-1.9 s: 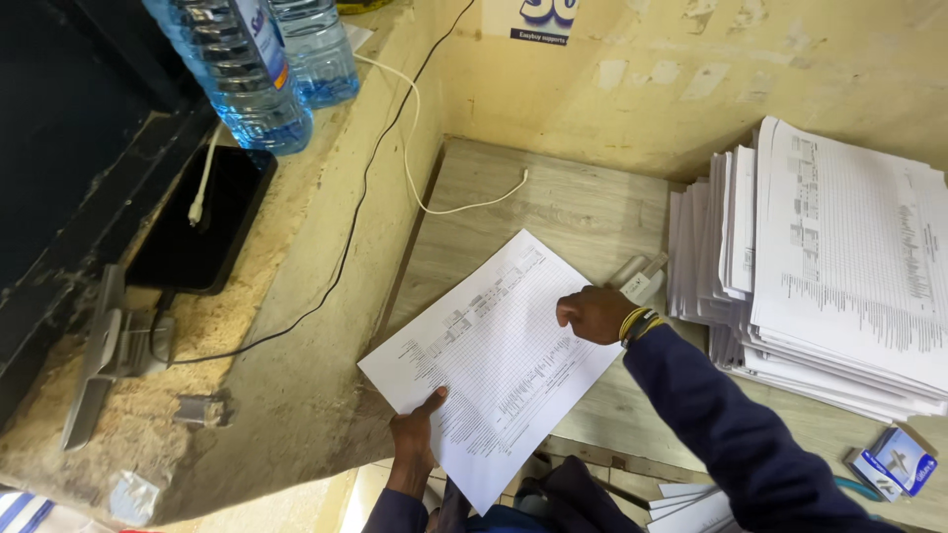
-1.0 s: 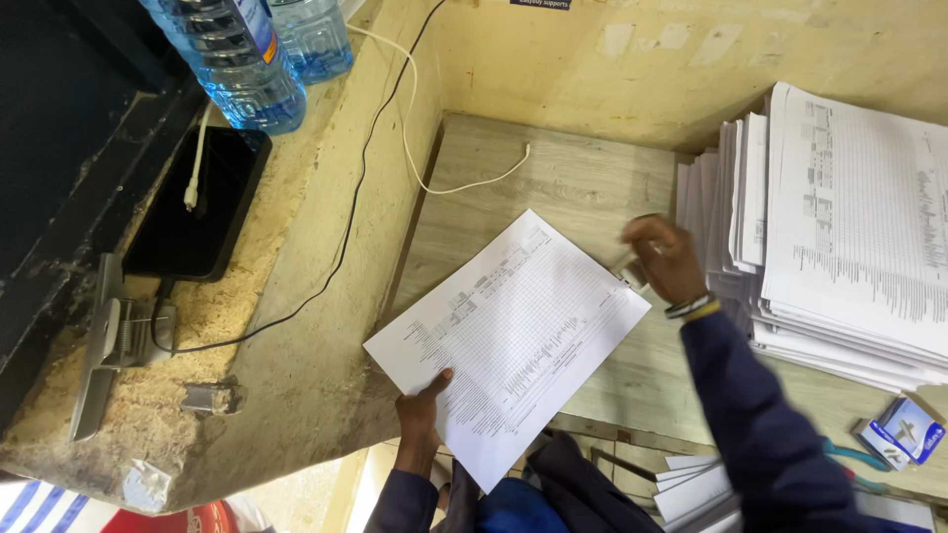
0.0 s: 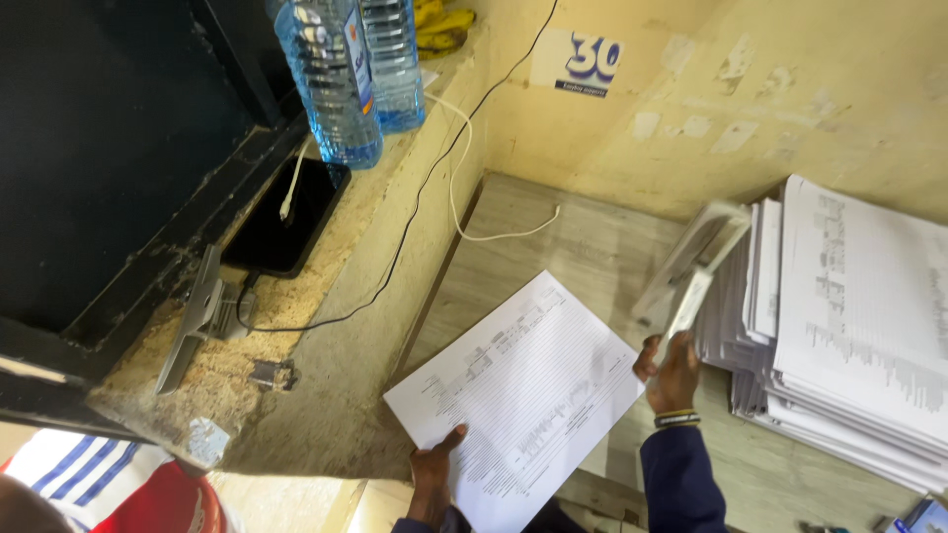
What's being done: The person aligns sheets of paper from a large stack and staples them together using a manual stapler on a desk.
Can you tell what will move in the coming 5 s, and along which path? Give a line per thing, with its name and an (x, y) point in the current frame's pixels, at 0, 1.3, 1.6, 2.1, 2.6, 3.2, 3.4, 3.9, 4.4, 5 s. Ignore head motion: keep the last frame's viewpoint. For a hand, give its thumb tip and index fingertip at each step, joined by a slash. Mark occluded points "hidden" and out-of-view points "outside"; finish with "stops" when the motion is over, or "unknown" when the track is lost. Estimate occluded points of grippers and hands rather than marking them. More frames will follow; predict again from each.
set of printed paper sheets: (518, 403) (509, 426) (514, 433) (546, 384) (552, 369) (556, 368) (550, 367) (544, 374) stops
white manual stapler: (686, 281) (675, 303) (675, 303) (675, 303) (675, 303) (675, 303) (679, 287) (666, 298) stops
left hand: (464, 425)/(450, 436) (446, 449)/(435, 441) (445, 457)/(428, 444) (501, 412)/(481, 431) (497, 398)/(485, 416) (507, 390)/(487, 399) (500, 390)/(477, 398) (493, 397)/(471, 396) (493, 396)/(472, 400) (491, 396)/(479, 420)
right hand: (691, 329)/(673, 340) (593, 476)/(577, 495) (606, 468)/(590, 493) (639, 384)/(629, 404) (643, 369)/(630, 377) (677, 276)/(661, 291) (652, 283)/(655, 303) (634, 312)/(645, 324) (632, 333)/(611, 340) (594, 329)/(607, 339)

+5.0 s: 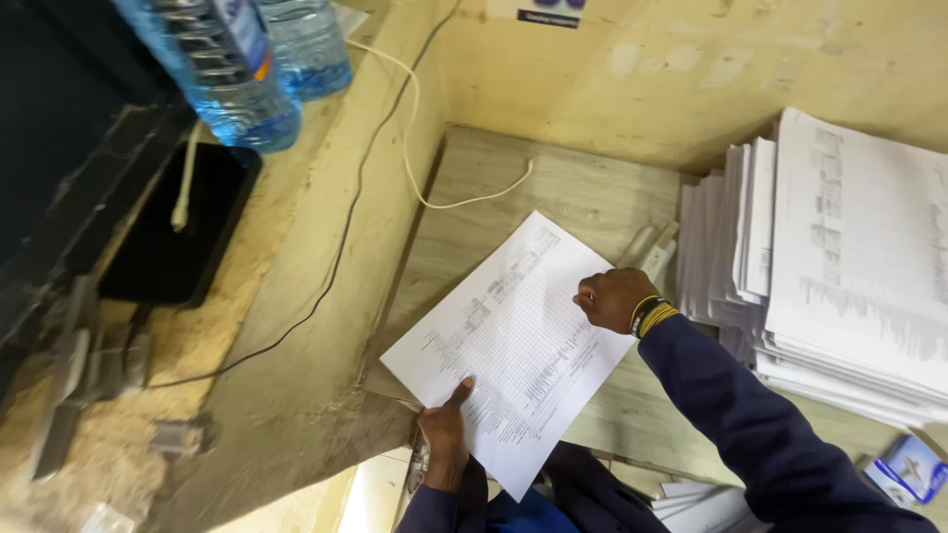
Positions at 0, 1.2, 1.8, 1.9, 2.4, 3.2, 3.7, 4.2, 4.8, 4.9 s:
set of printed paper sheets: (517, 345) (521, 351) (506, 378) (501, 383) (502, 385) (506, 371) (519, 379) (520, 382) (515, 371) (523, 363)
white manual stapler: (644, 259) (653, 277) (624, 287) (620, 291) (619, 272) (619, 272) (619, 272) (619, 272) (604, 271) (612, 266)
left hand: (470, 378)/(460, 401) (465, 378)/(448, 383) (444, 407)/(430, 401) (438, 411)/(424, 402) (445, 422)/(433, 421) (451, 403)/(437, 417) (459, 415)/(438, 422) (464, 417)/(443, 418) (461, 408)/(437, 414) (460, 403)/(444, 421)
right hand: (575, 298)/(589, 306) (610, 259)/(597, 270) (627, 242)/(613, 276) (627, 246)/(611, 274) (611, 314)/(614, 325) (611, 301)/(609, 301) (627, 296)/(626, 309) (556, 300)/(537, 300) (539, 311)/(544, 311) (539, 307)/(544, 314)

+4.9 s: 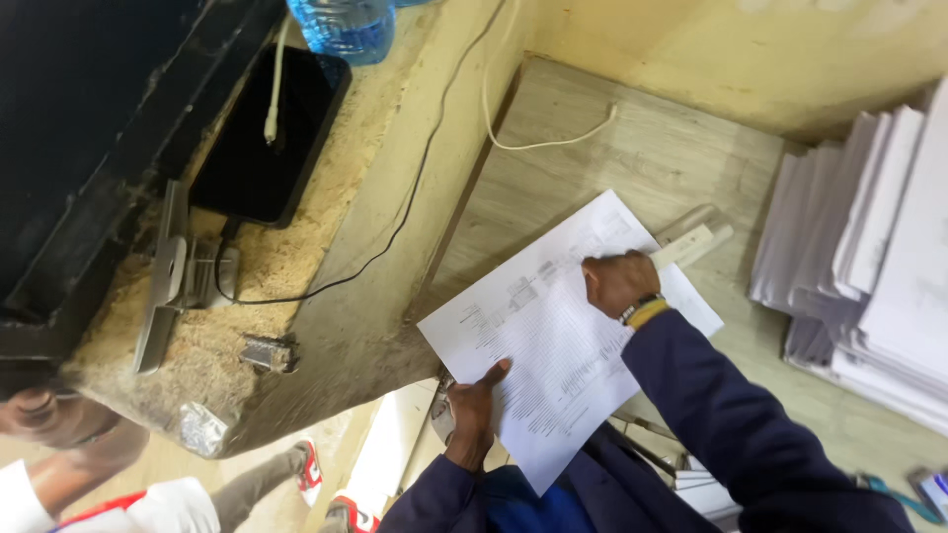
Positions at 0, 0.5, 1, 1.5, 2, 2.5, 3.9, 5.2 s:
set of printed paper sheets: (569, 336) (560, 353) (554, 349) (551, 355) (537, 366) (538, 351) (551, 328) (545, 325)
white manual stapler: (677, 249) (692, 246) (702, 193) (737, 202) (681, 237) (680, 247) stops
left hand: (501, 367)/(481, 381) (496, 368)/(477, 379) (496, 377)/(476, 389) (495, 385)/(460, 379) (477, 385)/(466, 387) (481, 369)/(469, 375) (484, 344)/(473, 338) (483, 341)/(472, 337)
right hand: (591, 282)/(595, 289) (730, 239)/(687, 263) (723, 228)/(680, 225) (748, 232)/(715, 230) (700, 230)/(658, 247) (666, 302)/(658, 304) (664, 277)/(663, 275) (606, 257)/(596, 270)

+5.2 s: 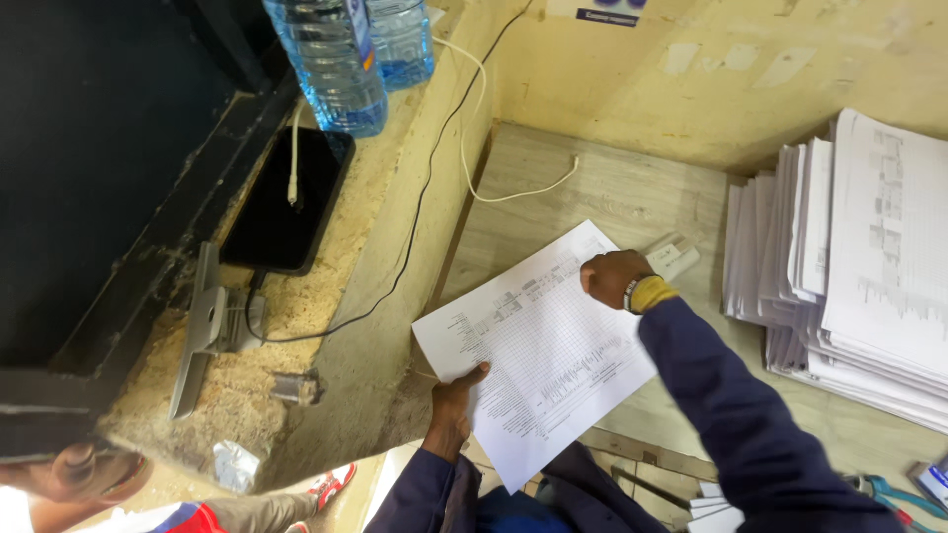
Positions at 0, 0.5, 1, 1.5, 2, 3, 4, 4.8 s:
set of printed paper sheets: (545, 348) (547, 338) (552, 368) (552, 381) (544, 391) (540, 355) (556, 342) (552, 348)
white manual stapler: (662, 262) (641, 265) (656, 286) (675, 273) (675, 273) (675, 273) (675, 273) (654, 255)
left hand: (489, 368)/(477, 367) (488, 356)/(470, 366) (490, 378)/(477, 377) (492, 393)/(482, 399) (488, 405)/(475, 405) (483, 351)/(466, 346) (489, 328)/(473, 328) (489, 331)/(473, 328)
right hand: (594, 281)/(587, 294) (569, 288)/(576, 298) (642, 249)/(634, 258) (653, 311)/(654, 331) (645, 321)/(636, 310) (639, 307)/(637, 315) (697, 257)/(695, 256) (588, 238)/(590, 242)

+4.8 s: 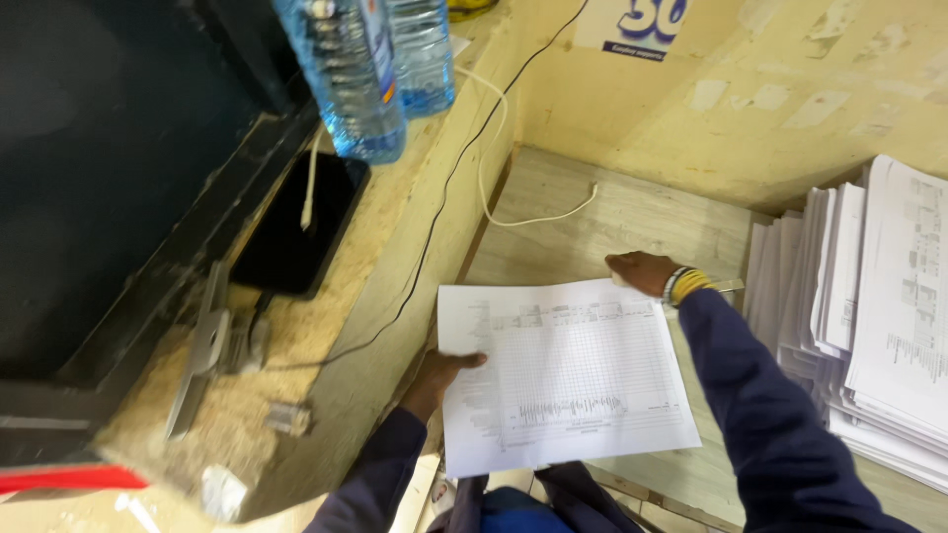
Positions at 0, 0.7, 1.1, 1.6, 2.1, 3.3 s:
set of printed paper sheets: (561, 375) (551, 381) (576, 412) (569, 436) (575, 421) (570, 422)
white manual stapler: (674, 284) (675, 280) (695, 285) (677, 281) (679, 246) (679, 281)
left hand: (497, 353)/(481, 348) (512, 361)/(467, 354) (509, 418)/(499, 413) (510, 435)/(479, 459) (513, 436)/(495, 450) (517, 444)/(503, 461)
right hand: (605, 260)/(607, 263) (595, 277)/(590, 284) (654, 286)/(647, 296) (652, 274)/(618, 275) (676, 269)/(684, 264) (676, 315)/(674, 321)

